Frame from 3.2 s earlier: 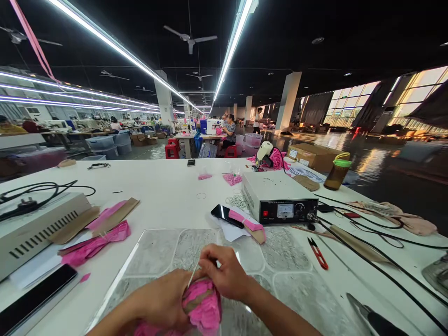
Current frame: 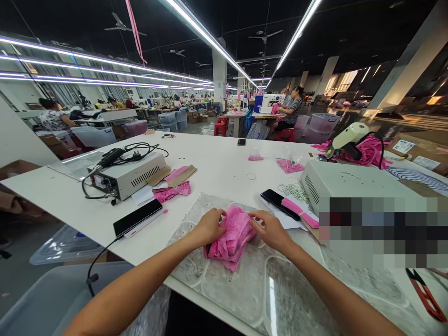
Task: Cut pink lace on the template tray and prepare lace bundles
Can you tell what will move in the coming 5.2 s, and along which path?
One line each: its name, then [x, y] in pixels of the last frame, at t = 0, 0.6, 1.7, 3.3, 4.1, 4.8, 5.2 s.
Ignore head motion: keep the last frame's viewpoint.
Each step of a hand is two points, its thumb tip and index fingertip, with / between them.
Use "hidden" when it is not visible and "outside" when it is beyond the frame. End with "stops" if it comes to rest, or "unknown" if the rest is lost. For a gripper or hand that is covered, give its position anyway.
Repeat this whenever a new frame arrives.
pink lace bundle with brown cardboard: [230, 237] [228, 237] [228, 249] [234, 235] stops
pink lace piece: hidden hidden [256, 244] [292, 247] [299, 269] stops
red thread snips: [424, 294] [424, 294] [424, 294] [424, 294] [417, 280] [424, 277] [362, 285]
right hand: [251, 222]/[246, 218] [244, 223]/[244, 218] [255, 238]/[247, 231] [311, 248]/[298, 244] [401, 283]/[396, 279] [428, 289]/[419, 282] [352, 278]/[335, 284]

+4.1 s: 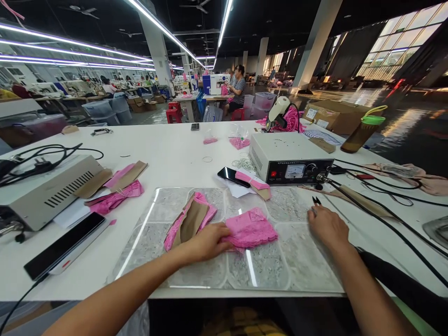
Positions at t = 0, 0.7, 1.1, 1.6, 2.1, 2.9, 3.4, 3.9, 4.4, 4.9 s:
red thread snips: [318, 204] [321, 201] [287, 222] [253, 239] [252, 238] [252, 246] stops
left hand: [232, 244]/[229, 247] [231, 236]/[236, 240] [239, 242]/[241, 244] [237, 239]/[233, 245] [242, 239]/[231, 244] [242, 236]/[231, 243] [242, 236]/[233, 244] stops
right hand: [311, 210]/[309, 208] [322, 208]/[319, 205] [280, 220]/[273, 229] [243, 241]/[249, 248] [249, 242]/[244, 236] [252, 248]/[244, 237] [251, 247]/[243, 237] [251, 246]/[243, 236] stops

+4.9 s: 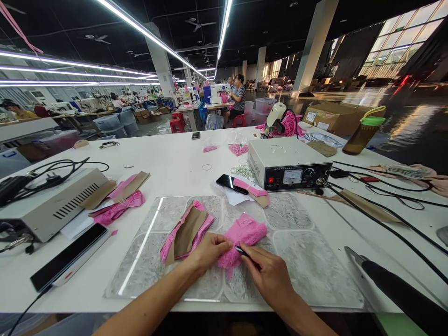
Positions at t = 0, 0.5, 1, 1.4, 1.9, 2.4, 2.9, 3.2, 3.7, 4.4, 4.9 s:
pink lace piece: [242, 239] [241, 238] [240, 236] [240, 236] [240, 236] [239, 237] [243, 237] [239, 240] [238, 242] [239, 241] [247, 255]
red thread snips: [244, 254] [243, 252] [242, 251] [242, 250] [248, 250] [265, 247] [258, 236] [265, 234] [260, 236] [263, 241] [279, 250]
left hand: [237, 244]/[230, 253] [236, 245]/[233, 250] [234, 243]/[233, 250] [234, 243]/[231, 250] [235, 242]/[232, 251] [234, 243]/[231, 249] [247, 243]/[244, 239] [245, 236]/[245, 239] [244, 238]/[244, 239] [246, 238]/[244, 240] [233, 266]/[234, 261]
right hand: [246, 254]/[237, 243] [243, 253]/[235, 242] [240, 253]/[234, 242] [242, 253]/[235, 243] [237, 252]/[239, 249] [254, 247]/[251, 244] [251, 239]/[259, 244] [255, 234]/[257, 238] [256, 236]/[249, 227] [257, 242]/[251, 233] [265, 249]/[264, 249]

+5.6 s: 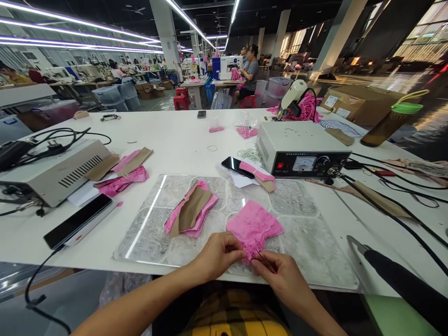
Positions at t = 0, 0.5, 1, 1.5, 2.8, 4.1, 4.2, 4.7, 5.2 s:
pink lace piece: [253, 229] [253, 227] [255, 225] [256, 226] [263, 228] [262, 226] [262, 226] [261, 227] [257, 241]
red thread snips: [265, 261] [267, 248] [265, 249] [265, 245] [274, 235] [265, 257] [265, 257] [278, 256] [282, 236]
left hand: [244, 255]/[242, 258] [249, 245]/[244, 252] [250, 249]/[246, 252] [253, 246]/[246, 247] [251, 235]/[244, 234] [251, 241]/[251, 243] [252, 241]/[251, 244] [250, 241]/[245, 243] [265, 246]/[257, 239]
right hand: [250, 261]/[259, 275] [252, 250]/[254, 261] [252, 248]/[262, 260] [251, 244]/[263, 259] [272, 231]/[266, 246] [257, 243]/[250, 256] [257, 244]/[250, 257] [273, 240]/[265, 253] [274, 238]/[279, 251]

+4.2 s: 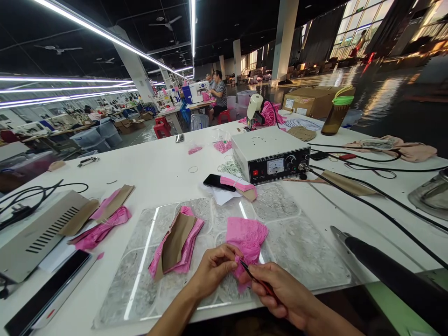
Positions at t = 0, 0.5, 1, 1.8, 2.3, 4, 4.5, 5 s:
pink lace piece: [246, 244] [245, 245] [248, 260] [248, 264] [248, 263] [241, 261] [241, 261] [252, 262]
red thread snips: [256, 278] [267, 274] [270, 248] [264, 249] [261, 249] [259, 261] [259, 260] [286, 241]
left hand: [238, 264]/[238, 267] [235, 264]/[232, 268] [256, 264]/[248, 257] [253, 262]/[248, 254] [250, 254]/[242, 259] [252, 251]/[251, 257] stops
right hand: [246, 265]/[243, 281] [257, 257]/[255, 274] [262, 253]/[270, 266] [254, 255]/[265, 261] [249, 253]/[263, 262] [255, 252]/[252, 272] [255, 253]/[254, 272] [273, 245]/[268, 242]

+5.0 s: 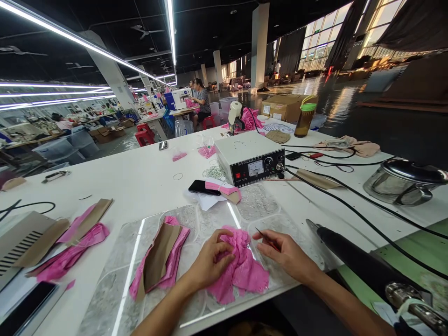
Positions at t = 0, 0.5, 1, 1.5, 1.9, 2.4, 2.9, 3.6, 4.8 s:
pink lace piece: [238, 265] [246, 263] [248, 264] [236, 256] [226, 230] [179, 198] [178, 219] [197, 221] [196, 218]
red thread snips: [267, 240] [248, 243] [248, 241] [232, 232] [224, 207] [194, 179] [193, 214] [225, 210] [210, 206]
left hand: [235, 255]/[236, 261] [240, 257]/[243, 259] [238, 261]/[238, 253] [243, 250]/[225, 228] [213, 240]/[217, 231] [158, 204]/[162, 201] [157, 234]/[165, 231] [181, 220]/[186, 219] [175, 223]/[180, 218]
right hand: [256, 245]/[253, 243] [256, 249]/[230, 238] [256, 245]/[241, 245] [237, 236]/[230, 239] [228, 217]/[233, 219] [188, 184]/[185, 187] [197, 214]/[186, 218] [216, 218]/[216, 215] [205, 213]/[204, 207]

